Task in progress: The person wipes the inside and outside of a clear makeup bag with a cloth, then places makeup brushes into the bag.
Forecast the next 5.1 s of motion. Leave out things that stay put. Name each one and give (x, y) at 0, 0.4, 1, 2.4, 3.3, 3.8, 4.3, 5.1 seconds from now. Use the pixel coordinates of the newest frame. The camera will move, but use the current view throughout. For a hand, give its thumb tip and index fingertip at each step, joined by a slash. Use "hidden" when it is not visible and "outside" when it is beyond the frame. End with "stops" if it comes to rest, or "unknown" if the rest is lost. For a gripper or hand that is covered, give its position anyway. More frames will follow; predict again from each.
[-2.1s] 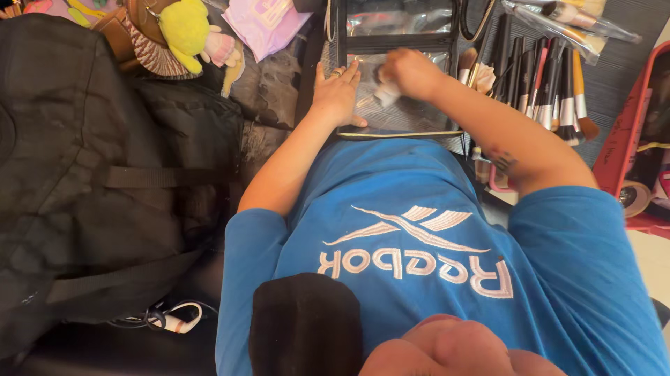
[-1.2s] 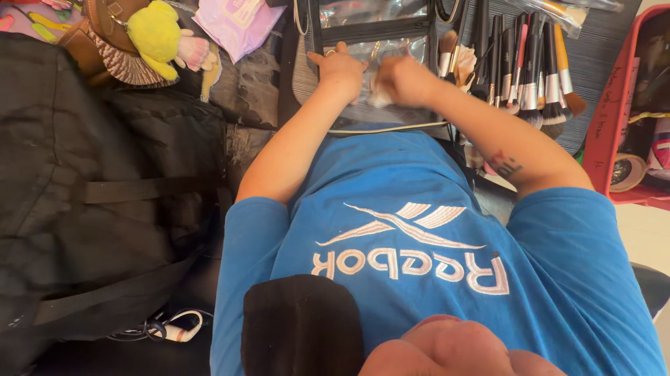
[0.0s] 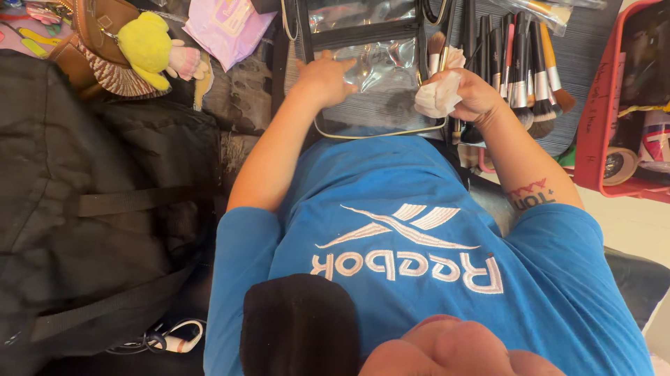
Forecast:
clear makeup bag with black trim: (366, 47) (370, 46) (369, 40) (367, 38) (366, 34) (361, 31) (368, 33) (366, 34)
white wet wipe: (438, 96) (448, 74) (468, 44) (395, 87) outside (368, 17) (367, 11) (374, 6)
left hand: (357, 91)/(355, 55) (324, 138)/(328, 129) (321, 56)/(316, 54) (352, 107)/(365, 64) (344, 111)/(367, 64) (341, 119)/(366, 48) (347, 107)/(369, 47) (344, 113)/(369, 45)
right hand: (452, 92)/(433, 83) (460, 78)/(449, 70) (498, 49)/(475, 46) (398, 89)/(397, 83) (380, 25)/(374, 4) (376, 39)/(365, 14) (380, 35)/(365, 10) (383, 28)/(373, 7)

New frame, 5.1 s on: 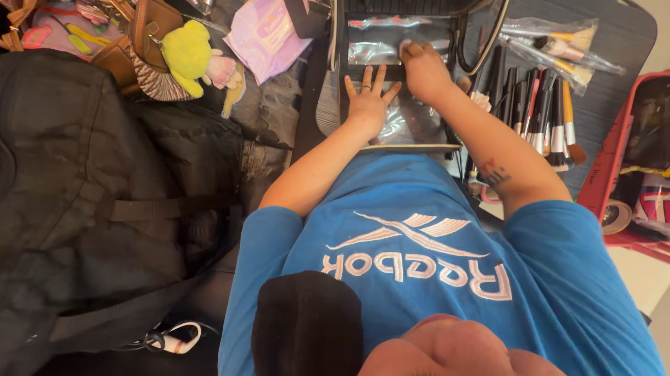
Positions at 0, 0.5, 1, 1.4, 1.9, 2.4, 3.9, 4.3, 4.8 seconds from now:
white wet wipe: (405, 47) (413, 44) (409, 21) (361, 45) (382, 49) (382, 46) (422, 21) (427, 51) (424, 50)
left hand: (369, 141)/(399, 81) (370, 126)/(400, 75) (371, 126)/(399, 81) (383, 115)/(401, 85) (381, 114)/(400, 85) (375, 120)/(398, 86) (373, 115)/(401, 83) (371, 120)/(400, 81) (372, 135)/(401, 82)
right hand: (411, 66)/(405, 48) (418, 66)/(414, 46) (415, 44)/(404, 20) (379, 66)/(362, 44) (394, 76)/(381, 53) (396, 71)/(380, 43) (421, 45)/(425, 15) (431, 78)/(428, 56) (431, 73)/(426, 55)

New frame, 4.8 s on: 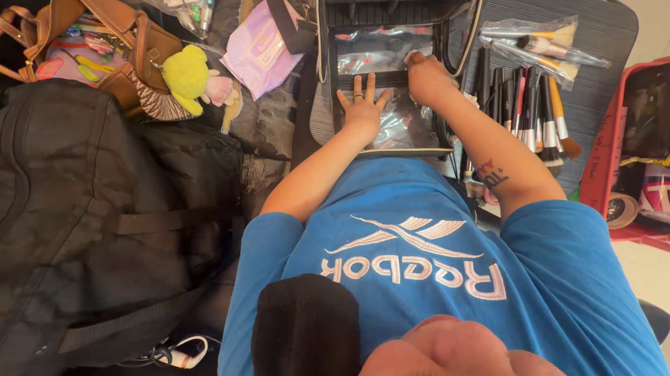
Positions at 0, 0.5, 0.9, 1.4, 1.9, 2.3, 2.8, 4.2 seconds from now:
white wet wipe: (411, 56) (415, 42) (390, 65) (395, 62) (381, 45) (382, 55) (422, 39) hidden
left hand: (365, 140)/(390, 89) (364, 147)/(391, 88) (371, 122)/(391, 87) (370, 126)/(393, 83) (371, 123)/(390, 90) (369, 128)/(392, 91) (365, 148)/(392, 89) (367, 143)/(394, 93)
right hand: (419, 79)/(414, 62) (419, 70)/(415, 53) (397, 85)/(393, 69) (400, 84)/(391, 61) (392, 72)/(384, 52) (391, 80)/(381, 55) (420, 71)/(423, 46) (429, 64)/(433, 53)

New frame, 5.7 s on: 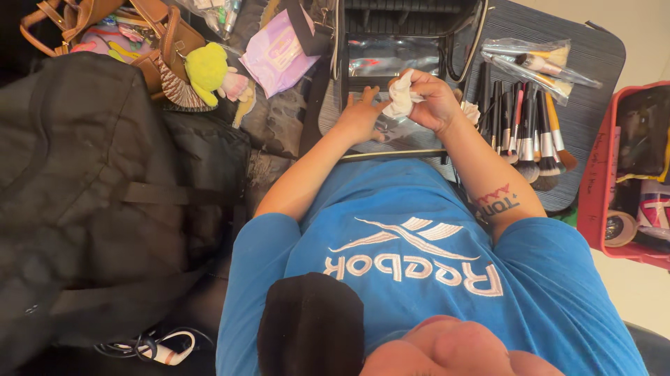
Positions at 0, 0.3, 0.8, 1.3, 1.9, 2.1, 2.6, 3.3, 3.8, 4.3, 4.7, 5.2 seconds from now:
white wet wipe: (401, 96) (404, 77) (459, 77) (548, 59) (490, 60) (485, 65) (460, 69) (482, 47) stops
left hand: (378, 142)/(389, 100) (374, 93)/(383, 86) (383, 104)/(387, 92) (279, 70)/(276, 60) (255, 30)/(241, 16) (245, 37)/(236, 23) (297, 54)/(281, 35) (275, 53)/(275, 48) (271, 56)/(274, 41) (271, 60)/(269, 58) (274, 52)/(271, 51) (271, 52)/(268, 45)
right hand: (412, 89)/(401, 81) (415, 86)/(408, 58) (468, 85)/(476, 59) (569, 56)/(578, 40) (504, 71)/(513, 53) (494, 73)/(505, 58) (471, 71)/(478, 63) (523, 83)/(540, 52) (485, 68)/(480, 51) (479, 68)/(476, 56) (473, 72)/(471, 62) (480, 77)/(477, 64)

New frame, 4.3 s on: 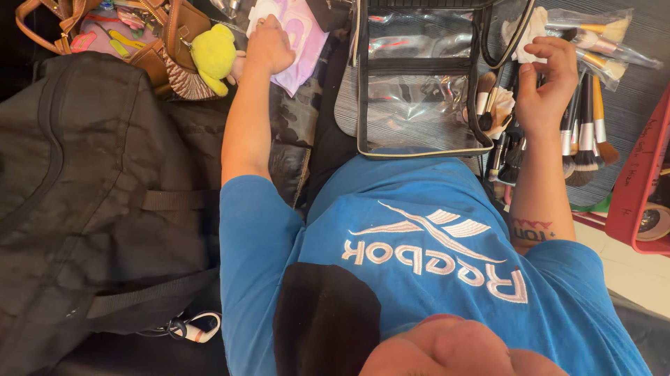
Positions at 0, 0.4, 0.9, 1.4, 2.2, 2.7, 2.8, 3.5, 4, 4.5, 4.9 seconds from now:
purple pack of wipes: (295, 42) (297, 45) (298, 44) (300, 43) (287, 41) (280, 44) (282, 49) (280, 81) stops
left hand: (287, 49)/(285, 48) (290, 40)/(287, 38) (287, 39)/(284, 31) (292, 43)/(290, 41) (268, 19)/(266, 20) (260, 24)/(257, 25) (261, 37)/(258, 38) (270, 66)/(267, 65) (276, 77)/(271, 70) (271, 67)/(272, 68) (264, 65)/(264, 69)
right hand: (529, 68)/(527, 55) (521, 73)/(520, 61) (528, 77)/(527, 63) (523, 79)/(523, 66) (532, 79)/(529, 63) (520, 80)/(520, 70) (489, 76)/(490, 69) (280, 71)/(281, 67) (283, 71)/(284, 69) (284, 80)/(276, 73) (282, 84)/(284, 82)

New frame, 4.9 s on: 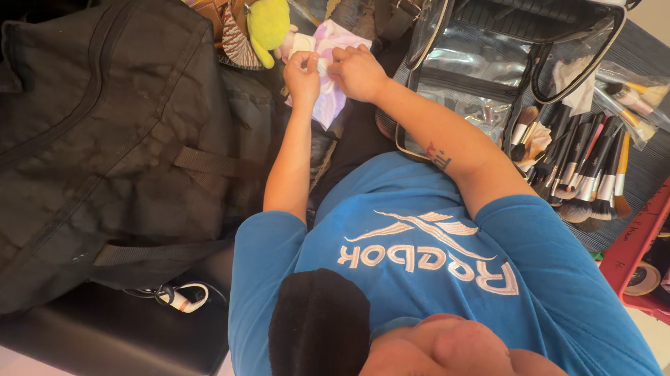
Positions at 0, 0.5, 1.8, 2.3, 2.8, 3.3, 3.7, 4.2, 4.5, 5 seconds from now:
purple pack of wipes: (332, 75) (336, 74) (342, 79) (347, 77) (346, 79) (348, 83) (342, 80) stops
white wet wipe: (322, 66) (328, 63) (345, 73) (335, 97) (339, 95) (315, 49) (325, 48) (332, 38) (421, 36) (522, 74)
left hand: (317, 54)/(315, 58) (329, 67)/(327, 57) (346, 80)/(344, 67) (335, 71)/(335, 65) (343, 73)/(341, 67) (334, 65)/(331, 62) (325, 42)/(329, 46) (318, 28)/(325, 23) (330, 66)/(326, 60) (330, 49)/(331, 35)
right hand: (335, 79)/(337, 77) (337, 67)/(339, 63) (352, 61)/(357, 61) (332, 80)/(340, 67) (344, 62)/(353, 71) (353, 30)/(345, 41) (345, 81)/(344, 66) (337, 38)/(341, 38) (451, 11)/(442, 23) (551, 66)/(564, 69)

